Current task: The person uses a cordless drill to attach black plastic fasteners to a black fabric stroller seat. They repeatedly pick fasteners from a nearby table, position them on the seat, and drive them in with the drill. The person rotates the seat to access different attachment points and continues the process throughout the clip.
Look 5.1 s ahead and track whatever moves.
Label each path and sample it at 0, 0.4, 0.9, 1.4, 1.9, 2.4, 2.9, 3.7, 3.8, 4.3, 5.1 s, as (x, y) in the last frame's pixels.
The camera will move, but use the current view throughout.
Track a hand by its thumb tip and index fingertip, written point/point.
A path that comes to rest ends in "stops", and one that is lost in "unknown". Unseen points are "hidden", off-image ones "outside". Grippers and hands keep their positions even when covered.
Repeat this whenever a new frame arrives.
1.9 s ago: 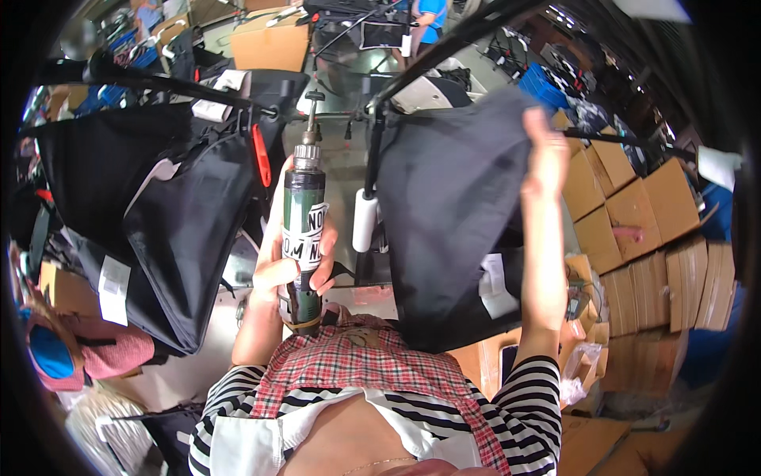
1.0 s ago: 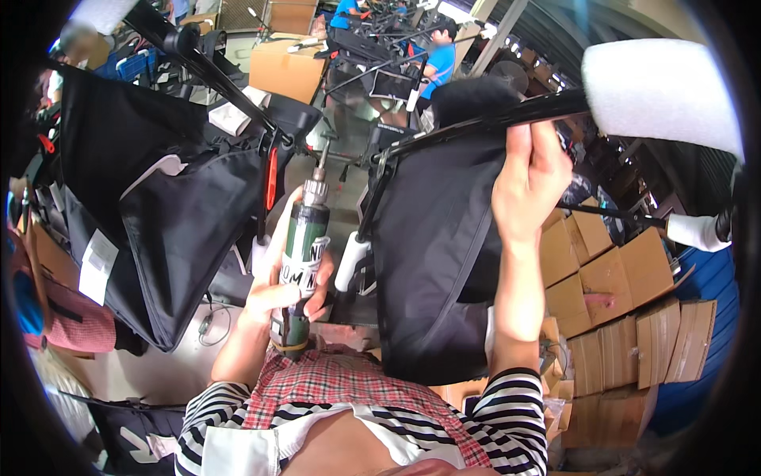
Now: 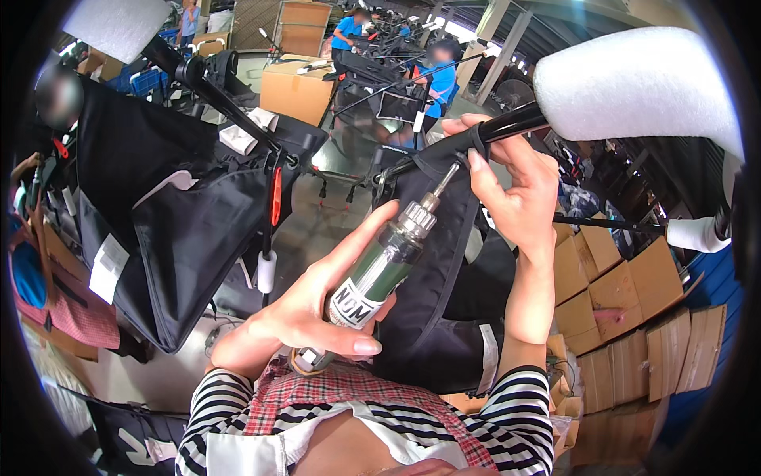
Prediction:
green electric screwdriver drill: (375, 271) (386, 273) (398, 285) (385, 320) (394, 336) (396, 332) (396, 337) (388, 354) (382, 351) (350, 325) (295, 255)
black fabric stroller: (446, 256) (446, 255) (453, 256) (433, 285) stops
small black fastener: hidden hidden hidden hidden hidden hidden hidden (489, 304) (482, 299) (454, 252) (343, 131)
left hand: (378, 349)/(388, 209) (397, 352)/(389, 207) (410, 358)/(402, 211) (362, 390)/(404, 257) (351, 371)/(408, 339) (339, 375)/(429, 330) (381, 381)/(409, 293) (363, 418)/(416, 315) (358, 417)/(410, 311) (299, 385)/(379, 274) (278, 307)/(303, 190)
right hand: (470, 158)/(466, 118) (473, 159)/(467, 117) (470, 156)/(464, 121) (501, 180)/(509, 136) (491, 390)/(490, 386) (463, 400)/(465, 398) (465, 399)/(468, 399) (501, 303)/(495, 299) (492, 297)/(487, 294) (505, 278)/(491, 260) (422, 206)/(433, 207)

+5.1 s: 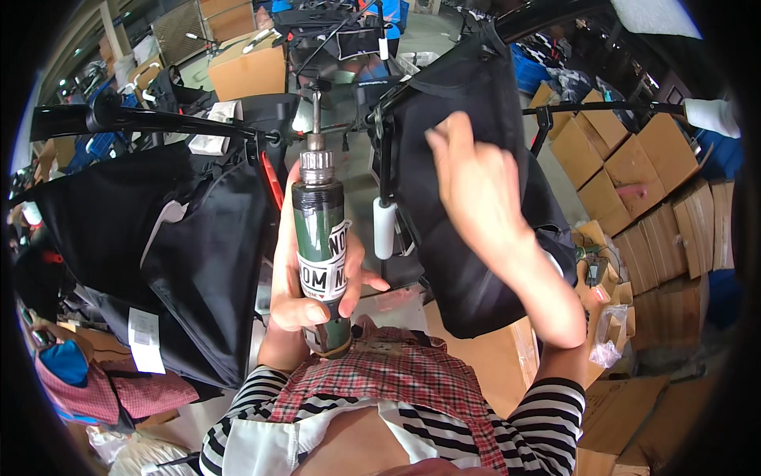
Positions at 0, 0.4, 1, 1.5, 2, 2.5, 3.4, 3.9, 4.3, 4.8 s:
green electric screwdriver drill: (321, 244) (342, 232) (346, 193) (376, 143) (382, 123) (414, 228) (425, 223) (386, 325) (380, 342) (369, 356)
black fabric stroller: (464, 202) (471, 187) (471, 186) (480, 198) (469, 180) (466, 188) (466, 191) (472, 190) (472, 190) (454, 188)
small black fastener: (317, 86) (318, 77) (309, 30) outside outside (432, 96) (437, 83) hidden hidden hidden
left hand: (328, 311)/(299, 168) (365, 289)/(304, 164) (373, 239)/(303, 133) (419, 166)/(309, 66) (441, 144)/(320, 55) (460, 281)/(392, 164) (433, 275)/(414, 166) (421, 317)/(415, 290) (454, 319)/(453, 297) (418, 327)/(416, 307)
right hand: (436, 135)/(448, 132) (446, 74)/(436, 60) (423, 91)/(415, 65) (441, 103)/(448, 95) (437, 82)/(438, 41) (444, 89)/(429, 56) (442, 97)/(431, 63) (516, 261)/(508, 244) (511, 228)/(523, 192) (512, 116)/(513, 95)

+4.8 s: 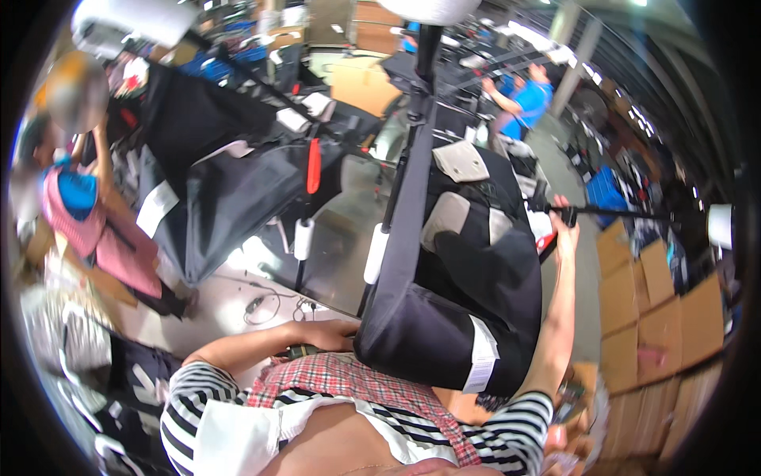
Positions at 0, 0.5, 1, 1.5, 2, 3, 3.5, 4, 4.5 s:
green electric screwdriver drill: (307, 347) (294, 335) (249, 309) (257, 205) (259, 198) (267, 180) (265, 171) stops
black fabric stroller: (458, 250) (314, 189) (294, 165) (282, 134) stops
left hand: (361, 351)/(373, 337) (336, 323)/(343, 310) (280, 303)/(286, 303) (242, 199)/(286, 190) (243, 189)/(291, 178) (253, 168)/(300, 157) (249, 158)/(299, 147) stops
right hand: (551, 217)/(562, 198) (451, 178)/(460, 147) (405, 144)/(423, 126) (346, 280)/(345, 279) (297, 226)/(304, 234) (528, 375)/(523, 364) (407, 196)/(404, 193) (359, 158)/(360, 167) (369, 160)/(377, 166)

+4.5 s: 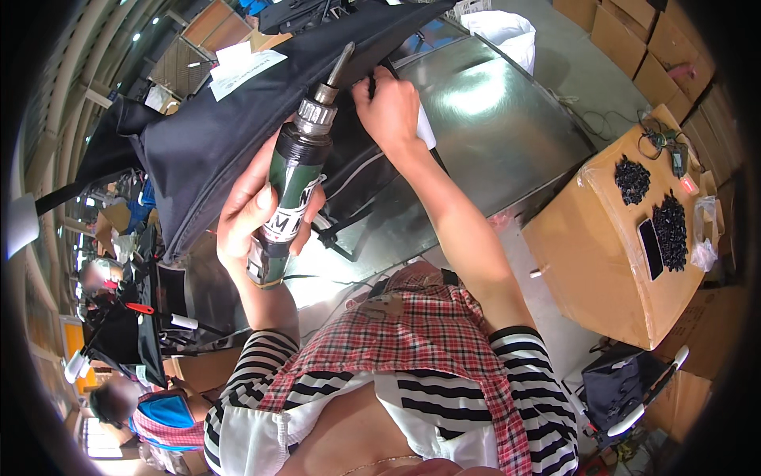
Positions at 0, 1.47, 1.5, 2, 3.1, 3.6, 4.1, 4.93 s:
green electric screwdriver drill: (294, 184) (352, 228) (354, 230) (382, 269) (373, 347) (364, 343) (357, 340) (362, 325)
black fabric stroller: (262, 125) (316, 108) (314, 109) (321, 139) (174, 258) (166, 273) (165, 272) (173, 266)
left hand: (260, 193)/(298, 124) (341, 244)/(343, 172) (345, 246)/(345, 174) (383, 285)/(370, 226) (371, 344)/(365, 329) (358, 336)/(357, 325) (352, 332)/(352, 320) (356, 309)/(359, 300)
right hand: (362, 77)/(373, 76) (399, 112)/(387, 88) (400, 109)/(387, 87) (468, 50)/(468, 50) (237, 216)/(241, 189) (191, 259)/(200, 243) (184, 247)/(184, 250) (178, 248)/(187, 257)

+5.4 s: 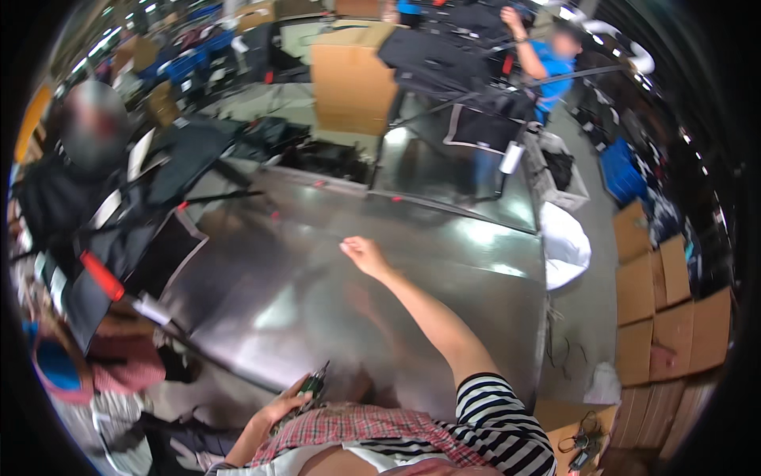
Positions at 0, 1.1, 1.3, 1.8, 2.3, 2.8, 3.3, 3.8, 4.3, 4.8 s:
green electric screwdriver drill: (303, 393) (344, 394) (318, 415) (320, 450) (352, 461) (366, 471) outside outside (280, 461) (280, 412)
black fabric stroller: (470, 95) (498, 198) (502, 249) (485, 303) stops
small black fastener: hidden hidden hidden hidden hidden hidden (452, 473) (404, 450) (360, 452) (346, 358)
left hand: (312, 394)/(311, 377) (354, 406)/(350, 382) (328, 427)/(329, 399) (320, 462)/(330, 432) outside/(352, 449) outside/(368, 459) outside outside/(352, 458) (236, 474)/(323, 439) (249, 442)/(319, 370)
right hand: (343, 247)/(346, 242) (476, 254)/(477, 252) (427, 302)/(437, 298) (461, 423)/(475, 399) (505, 475)/(512, 471) outside (464, 471)/(458, 468) (410, 452)/(412, 444) (480, 307)/(491, 293) (459, 403)/(451, 412)

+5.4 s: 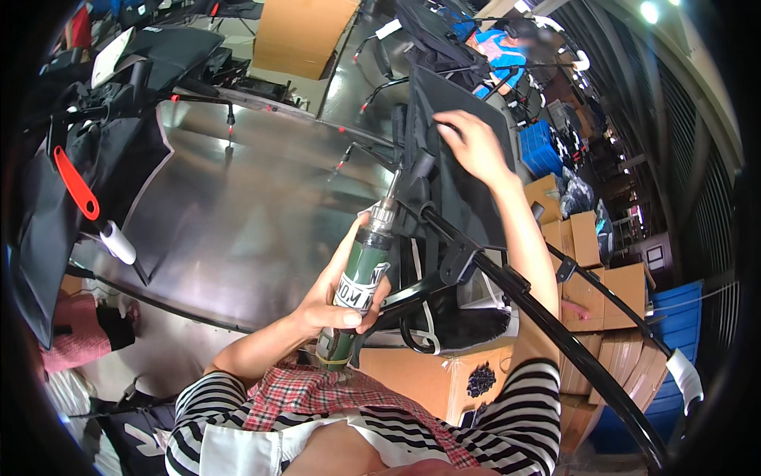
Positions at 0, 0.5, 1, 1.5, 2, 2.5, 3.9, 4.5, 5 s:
green electric screwdriver drill: (360, 276) (347, 315) (383, 412) (372, 463) (369, 447) (359, 442) (381, 435) (364, 440) (397, 454)
black fabric stroller: (458, 202) (473, 196) (485, 278) (434, 272) (457, 294) (472, 309) (490, 318) (479, 344) (477, 338)
small black fastener: (400, 168) (374, 174) (430, 323) (435, 430) (448, 378) (437, 363) (482, 337) (452, 342) (516, 362)
left hand: (360, 320)/(366, 213) (352, 361)/(341, 233) (382, 458)/(368, 337) outside/(370, 409) outside/(369, 395) outside/(358, 376) outside/(383, 358) outside/(356, 368) outside/(403, 375)
right hand: (441, 136)/(437, 124) (460, 112)/(467, 101) (538, 411)/(558, 363) (467, 298)/(495, 265) (568, 288)/(570, 276) (618, 317)/(610, 295) (645, 346)/(651, 322) (644, 371)/(659, 356) (586, 391)/(625, 358)

